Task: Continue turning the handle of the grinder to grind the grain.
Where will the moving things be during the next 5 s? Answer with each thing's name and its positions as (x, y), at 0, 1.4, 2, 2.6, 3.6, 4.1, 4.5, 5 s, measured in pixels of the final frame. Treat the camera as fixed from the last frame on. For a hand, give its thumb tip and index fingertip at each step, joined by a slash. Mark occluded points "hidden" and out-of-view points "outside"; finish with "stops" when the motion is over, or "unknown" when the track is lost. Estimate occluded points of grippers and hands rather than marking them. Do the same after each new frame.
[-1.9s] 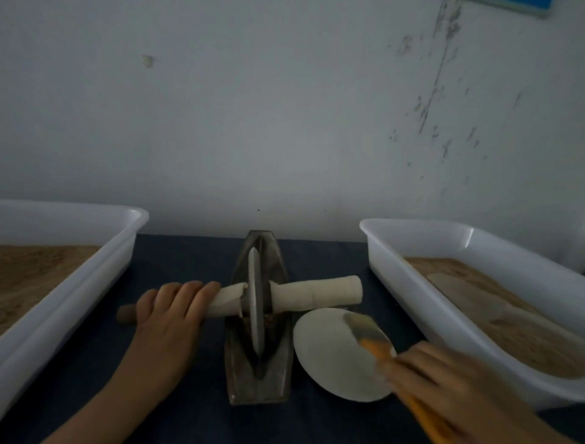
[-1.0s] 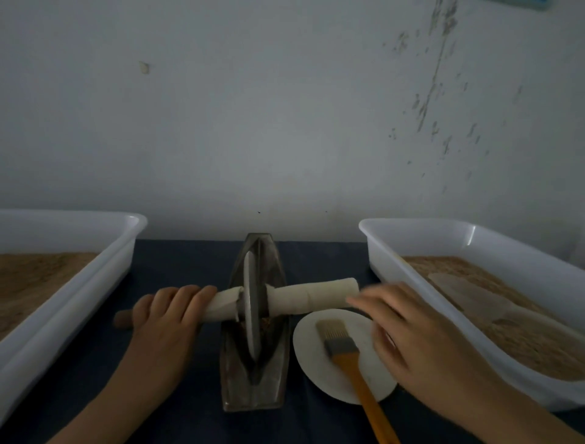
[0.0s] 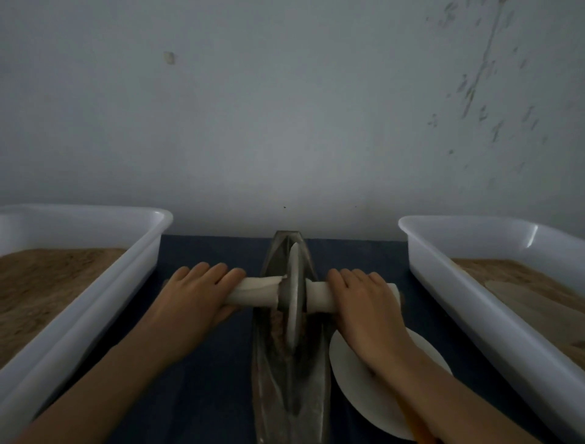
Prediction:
metal grinding wheel with white-wrapped handle: (295, 294) (298, 310) (286, 260) (292, 299) (296, 297) (295, 279) (294, 284) (295, 303)
left hand: (233, 322)/(239, 289) (236, 314)/(233, 292) (242, 269)/(234, 251) (240, 306)/(238, 283) (242, 304)/(240, 282) (247, 284)/(245, 260) (248, 289)/(244, 269) (238, 319)/(244, 298)
right hand: (322, 312)/(319, 284) (320, 315)/(319, 295) (318, 257)/(314, 245) (320, 301)/(319, 288) (320, 302)/(321, 290) (321, 281)/(319, 274) (320, 289)/(320, 276) (329, 317)/(324, 300)

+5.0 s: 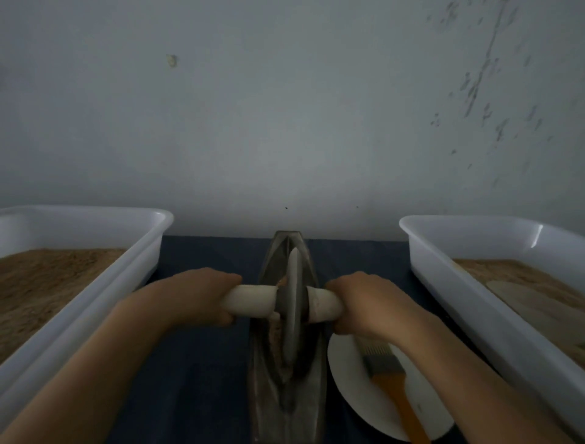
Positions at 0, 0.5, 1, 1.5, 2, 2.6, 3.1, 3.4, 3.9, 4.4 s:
metal grinding wheel with white-wrapped handle: (293, 304) (293, 279) (296, 309) (288, 274) (296, 313) (289, 275) (294, 314) (293, 289) (294, 296) (296, 295)
left hand: (236, 320)/(243, 299) (248, 285)/(246, 262) (237, 321)/(245, 299) (237, 293)/(236, 270) (233, 327)/(243, 306) (248, 278)/(244, 256) (230, 331)/(241, 308) (242, 296)/(238, 273) (244, 309)/(244, 282) (251, 304)/(245, 279)
right hand: (328, 318)/(323, 301) (322, 281)/(320, 272) (332, 325)/(329, 310) (318, 275)/(315, 263) (332, 335)/(331, 323) (319, 276)/(318, 265) (336, 340)/(339, 331) (319, 292)/(318, 281) (321, 308)/(318, 293) (323, 310)/(321, 295)

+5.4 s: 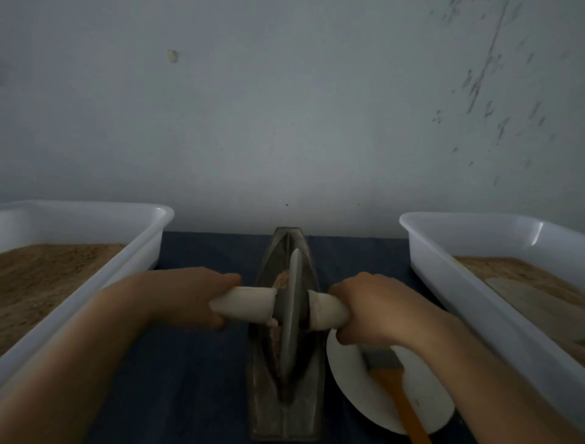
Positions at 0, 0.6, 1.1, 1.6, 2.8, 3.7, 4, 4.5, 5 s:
metal grinding wheel with white-wrapped handle: (293, 308) (295, 274) (294, 307) (295, 274) (293, 282) (293, 274) (296, 305) (295, 278) (295, 296)
left hand: (231, 326)/(242, 305) (247, 278)/(247, 253) (231, 325)/(241, 306) (248, 275)/(246, 254) (244, 289)/(246, 265) (246, 279)/(247, 255) (239, 317)/(243, 297) (248, 280)/(247, 258) (239, 309)/(245, 286)
right hand: (334, 328)/(336, 319) (322, 280)/(321, 268) (333, 329)/(333, 319) (321, 280)/(322, 268) (323, 291)/(324, 282) (321, 275)/(320, 266) (333, 331)/(333, 323) (323, 289)/(321, 278) (329, 314)/(327, 300)

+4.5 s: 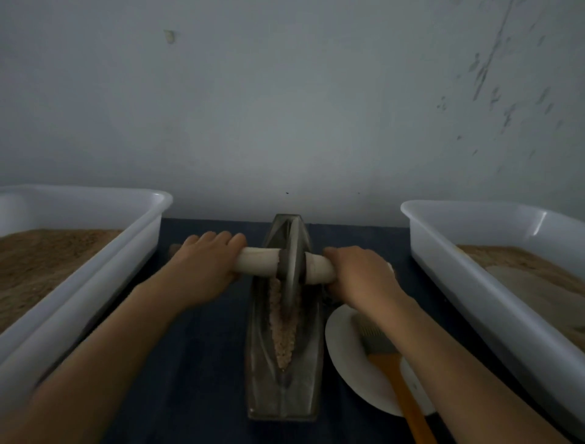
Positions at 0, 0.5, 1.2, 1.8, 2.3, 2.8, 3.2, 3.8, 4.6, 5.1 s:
metal grinding wheel with white-wrapped handle: (294, 265) (294, 282) (291, 260) (298, 292) (293, 259) (292, 283) (294, 279) (292, 275) (295, 255) (294, 292)
left hand: (247, 266)/(246, 243) (239, 294)/(244, 271) (243, 268)/(241, 246) (235, 312)/(242, 286) (244, 264)/(240, 240) (232, 300)/(240, 277) (237, 291)/(239, 274) (238, 285)/(240, 264) (246, 256)/(248, 235) (231, 310)/(241, 294)
right hand: (322, 275)/(321, 265) (328, 300)/(326, 286) (319, 262)/(318, 252) (332, 317)/(334, 308) (322, 262)/(324, 255) (330, 302)/(328, 285) (329, 299)/(323, 280) (327, 291)/(325, 275) (322, 266)/(326, 256) (338, 318)/(335, 304)

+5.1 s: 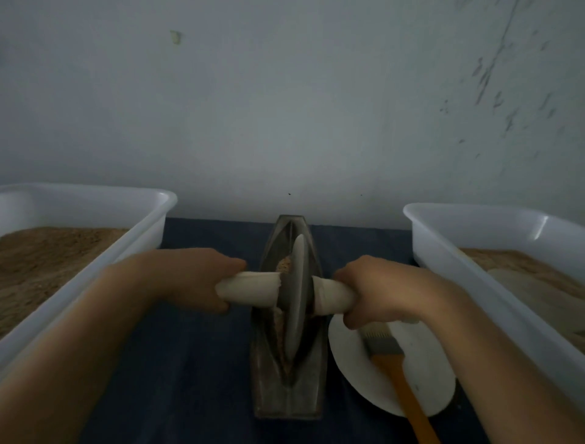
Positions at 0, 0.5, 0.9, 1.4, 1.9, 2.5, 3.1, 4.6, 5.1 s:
metal grinding wheel with white-wrapped handle: (298, 293) (296, 261) (295, 266) (294, 287) (296, 256) (293, 289) (296, 262) (295, 294) (298, 253)
left hand: (236, 310)/(246, 294) (246, 266)/(245, 247) (244, 271)/(245, 253) (233, 309)/(242, 288) (246, 260)/(247, 241) (233, 313)/(244, 290) (246, 265)/(245, 245) (237, 317)/(242, 297) (249, 259)/(249, 236)
right hand: (342, 318)/(338, 305) (326, 268)/(326, 258) (329, 281)/(328, 268) (336, 308)/(332, 297) (326, 265)/(327, 254) (337, 312)/(330, 297) (327, 271)/(326, 260) (343, 322)/(339, 309) (327, 264)/(328, 251)

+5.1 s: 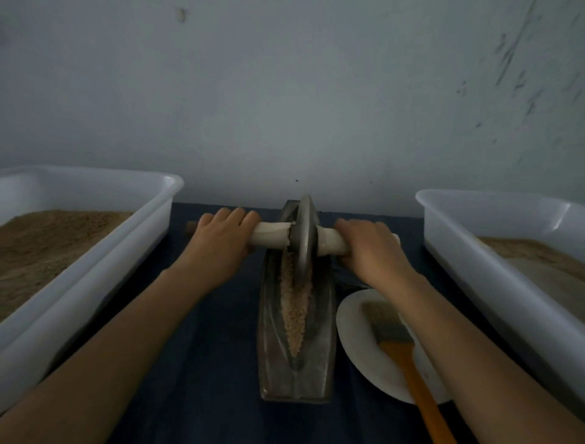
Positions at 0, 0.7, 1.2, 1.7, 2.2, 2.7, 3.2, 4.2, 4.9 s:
metal grinding wheel with white-wrapped handle: (305, 239) (305, 262) (304, 256) (307, 269) (306, 237) (304, 278) (307, 237) (305, 239) (305, 279)
left hand: (255, 244)/(256, 221) (250, 279)/(255, 260) (254, 265)/(255, 247) (251, 286)/(255, 267) (258, 239)/(259, 217) (243, 298)/(251, 278) (258, 241)/(260, 218) (256, 243)/(257, 220) (244, 302)/(252, 280)
right hand: (336, 250)/(337, 237) (343, 287)/(337, 274) (339, 274)/(339, 264) (346, 299)/(342, 288) (337, 250)/(338, 237) (352, 308)/(344, 293) (336, 248)/(335, 237) (334, 250)/(336, 241) (352, 310)/(350, 299)

